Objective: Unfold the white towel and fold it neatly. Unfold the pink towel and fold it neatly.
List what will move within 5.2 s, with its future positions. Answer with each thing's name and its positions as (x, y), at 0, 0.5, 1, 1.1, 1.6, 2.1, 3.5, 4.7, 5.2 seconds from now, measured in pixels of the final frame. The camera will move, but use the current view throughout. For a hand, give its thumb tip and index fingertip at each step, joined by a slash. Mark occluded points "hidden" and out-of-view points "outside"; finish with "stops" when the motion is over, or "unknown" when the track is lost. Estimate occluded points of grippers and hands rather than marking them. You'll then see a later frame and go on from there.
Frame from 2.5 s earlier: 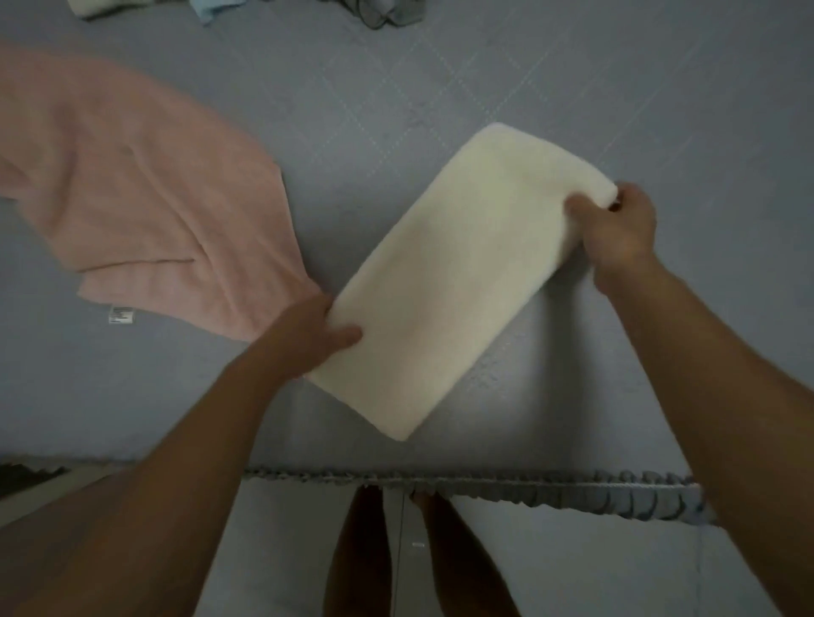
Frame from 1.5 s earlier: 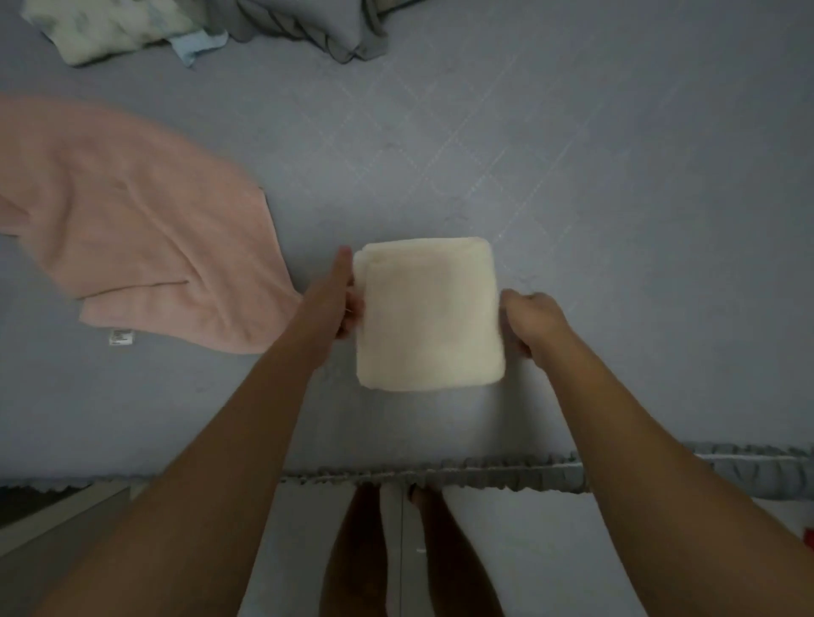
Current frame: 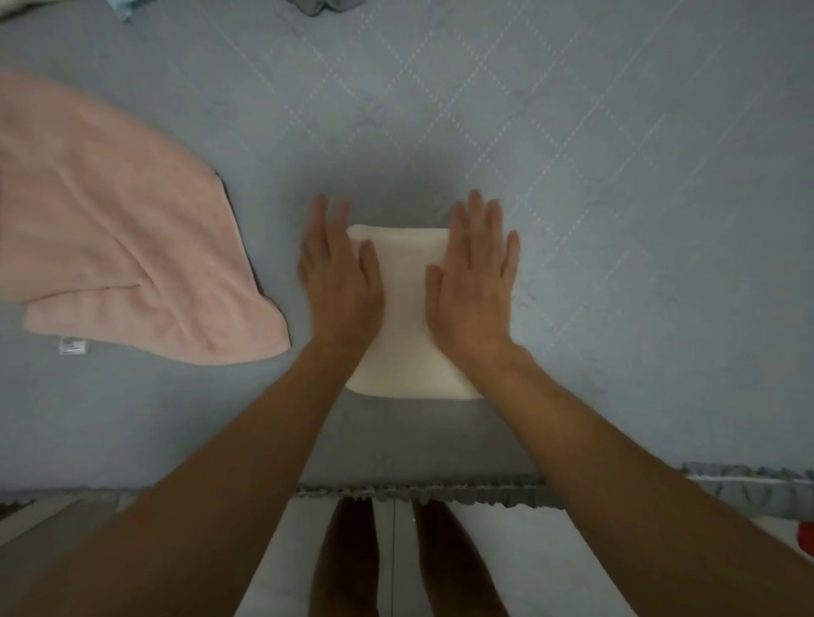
white towel: (410, 313) (423, 317) (328, 421) (198, 444) outside outside outside stops
pink towel: (121, 229) (121, 229) (121, 229) (121, 229) (121, 229) (121, 229) (152, 305) (142, 218) (187, 189)
left hand: (363, 245)/(342, 209) (381, 291)/(337, 258) (206, 441)/(244, 437) outside/(88, 471) outside outside (16, 249)/(5, 269) outside (103, 243)/(87, 241)
right hand: (440, 265)/(464, 209) (477, 295)/(495, 272) (394, 411)/(395, 404) (253, 440)/(254, 437) outside outside (147, 270)/(179, 269) (202, 167)/(206, 178) (155, 204)/(207, 193)

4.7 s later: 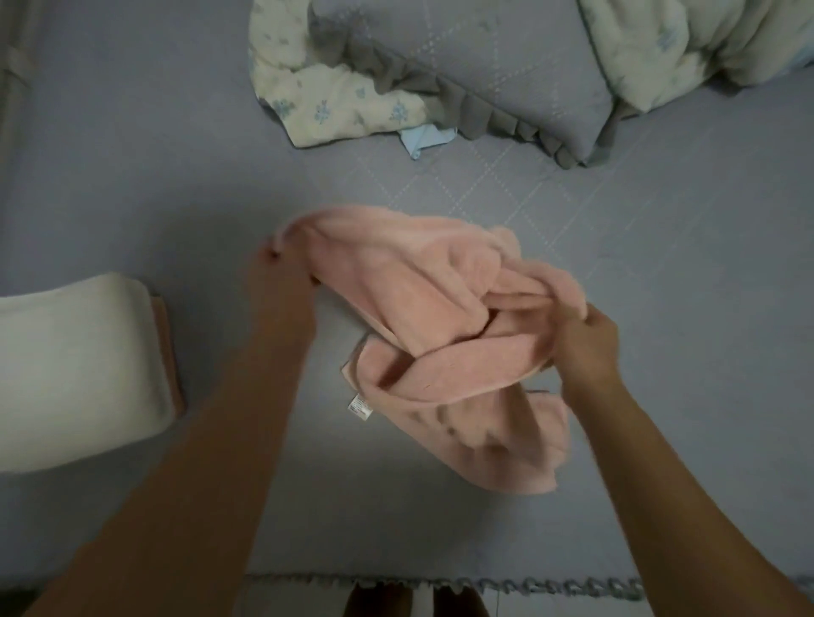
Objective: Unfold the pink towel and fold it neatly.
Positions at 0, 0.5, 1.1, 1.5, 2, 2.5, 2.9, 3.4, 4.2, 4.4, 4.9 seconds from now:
pink towel: (445, 331) (450, 297) (488, 318) (527, 338) (508, 395) (505, 393) (481, 388) (470, 365) (461, 361) (461, 330) (460, 356)
left hand: (297, 237)/(311, 241) (395, 346)/(379, 343) (519, 503)/(535, 506) (562, 445)/(540, 423) (498, 594)/(468, 561) (425, 436)/(422, 444) (371, 422)/(371, 428) (288, 190)/(289, 203) (334, 281)/(336, 256) (342, 231)/(349, 199) (365, 391)/(354, 344)
right hand: (559, 311)/(544, 314) (499, 332)/(526, 321) (554, 433)/(544, 424) (674, 476)/(674, 481) (636, 510)/(639, 519) (604, 420)/(609, 414) (570, 411)/(581, 412) (552, 252)/(555, 249) (513, 215)/(519, 214) (553, 170)/(568, 166) (593, 418)/(599, 419)

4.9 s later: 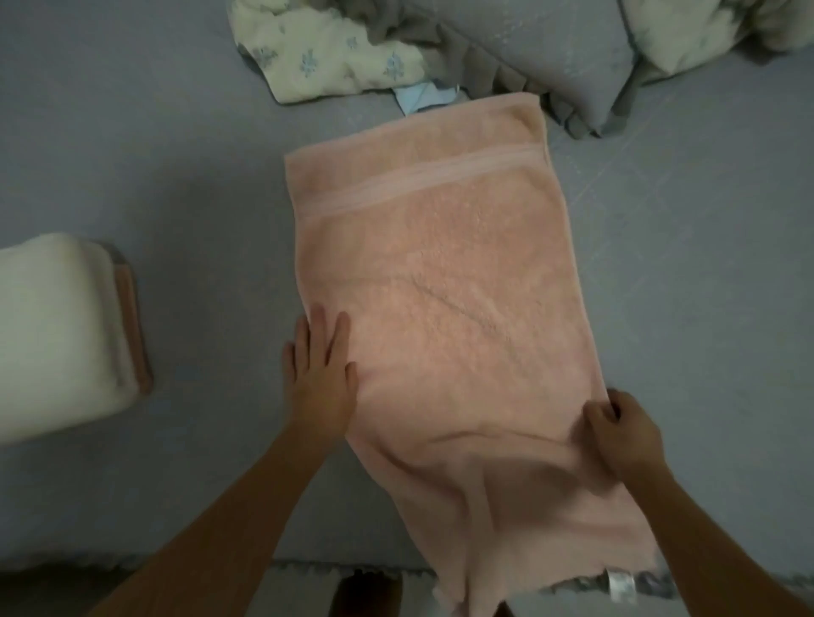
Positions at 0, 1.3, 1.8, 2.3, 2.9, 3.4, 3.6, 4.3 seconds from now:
pink towel: (452, 337) (478, 398) (461, 331) (450, 303) (436, 260) (437, 262) (439, 262) (467, 330)
left hand: (348, 370)/(338, 320) outside (353, 431)/(328, 407) (323, 354)/(312, 361) (302, 243)/(293, 254) (348, 389)/(331, 394) (352, 412)/(334, 409) (367, 481)/(369, 492)
right hand: (590, 407)/(596, 409) (668, 558)/(652, 547) (598, 391)/(592, 370) (606, 302)/(611, 304) (538, 225)/(556, 226) (579, 338)/(590, 336) (587, 349)/(597, 365) (629, 435)/(638, 452)

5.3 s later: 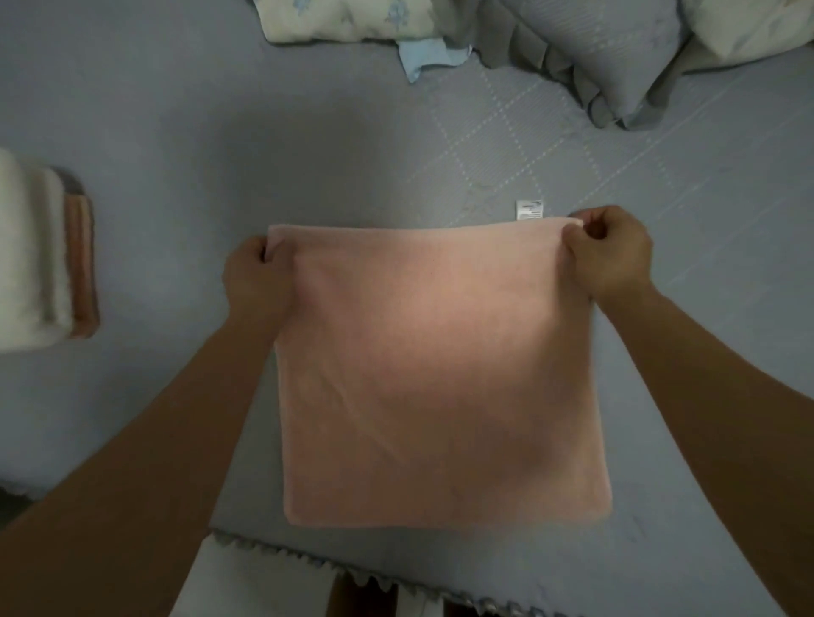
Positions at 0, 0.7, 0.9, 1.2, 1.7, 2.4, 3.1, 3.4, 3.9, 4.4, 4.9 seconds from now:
pink towel: (439, 371) (441, 379) (439, 378) (437, 379) (439, 405) (440, 377) (446, 377) (445, 376) (443, 380) (440, 471) (434, 387)
left hand: (282, 242)/(281, 265) (296, 264)/(266, 248) (309, 261)/(289, 235) (300, 335)/(286, 340) (306, 466)/(284, 439) (313, 246)/(299, 239) (314, 346)/(313, 304) (404, 439)/(398, 387) (355, 538)/(359, 479) (282, 606)/(299, 568) (285, 324)/(279, 317)
right hand: (574, 225)/(573, 223) (568, 238)/(572, 223) (562, 241)/(573, 214) (570, 357)/(571, 358) (584, 447)/(582, 425) (518, 294)/(558, 244) (540, 360)/(577, 313) (458, 441)/(470, 387) (552, 538)/(549, 481) (606, 597)/(584, 588) (572, 346)/(585, 347)

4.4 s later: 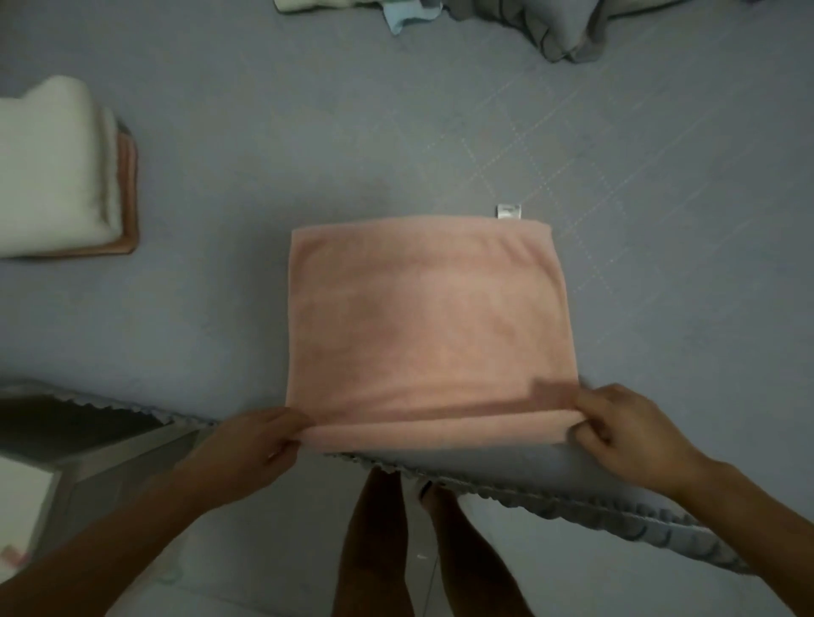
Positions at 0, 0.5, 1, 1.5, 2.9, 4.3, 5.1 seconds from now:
pink towel: (430, 333) (425, 285) (418, 276) (426, 288) (423, 357) (417, 279) (417, 287)
left hand: (297, 443)/(311, 427) (296, 230)/(291, 232) (352, 277)/(355, 239) (350, 299)/(338, 253) (370, 420)/(341, 398) (350, 222)/(354, 241) (375, 282)/(349, 243)
right hand: (578, 431)/(558, 421) (541, 241)/(555, 249) (433, 269)/(454, 232) (517, 287)/(560, 256) (491, 452)/(491, 383) (476, 223)/(474, 214) (466, 267)/(478, 267)

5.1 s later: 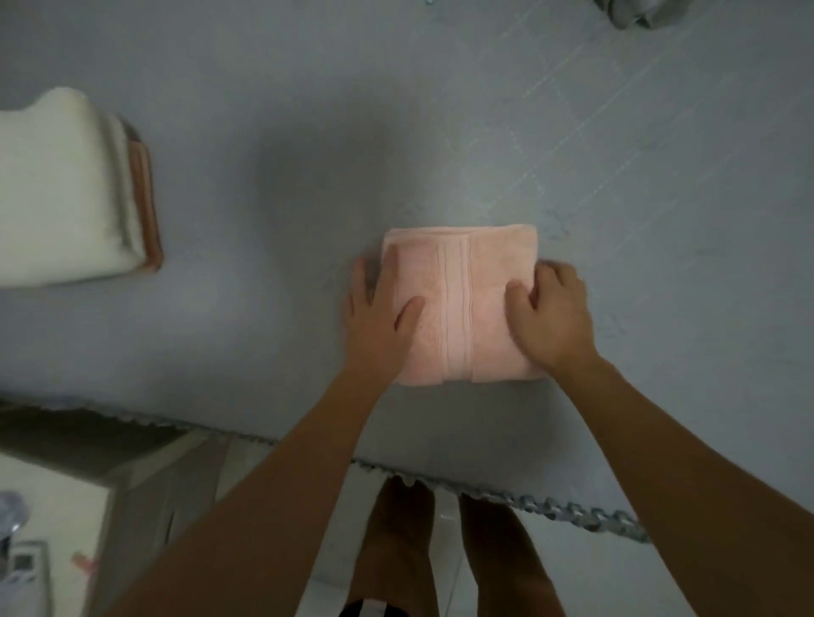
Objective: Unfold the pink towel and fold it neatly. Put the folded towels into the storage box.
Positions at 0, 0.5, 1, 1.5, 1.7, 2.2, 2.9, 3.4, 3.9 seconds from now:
white towel: (64, 191) (64, 191) (64, 191) (47, 296) (38, 394) outside hidden hidden hidden
pink towel: (460, 305) (416, 318) (18, 197) (50, 207) (63, 281) outside hidden hidden outside
folded orange towel: (146, 206) (146, 206) (69, 192) outside (1, 229) outside hidden hidden hidden
left hand: (415, 301)/(386, 257) (343, 293)/(358, 309) outside outside/(32, 218) outside/(39, 280) unknown
right hand: (515, 285)/(526, 279) (481, 312)/(472, 313) (72, 201)/(122, 215) (71, 197)/(104, 214) (90, 277)/(136, 293) unknown

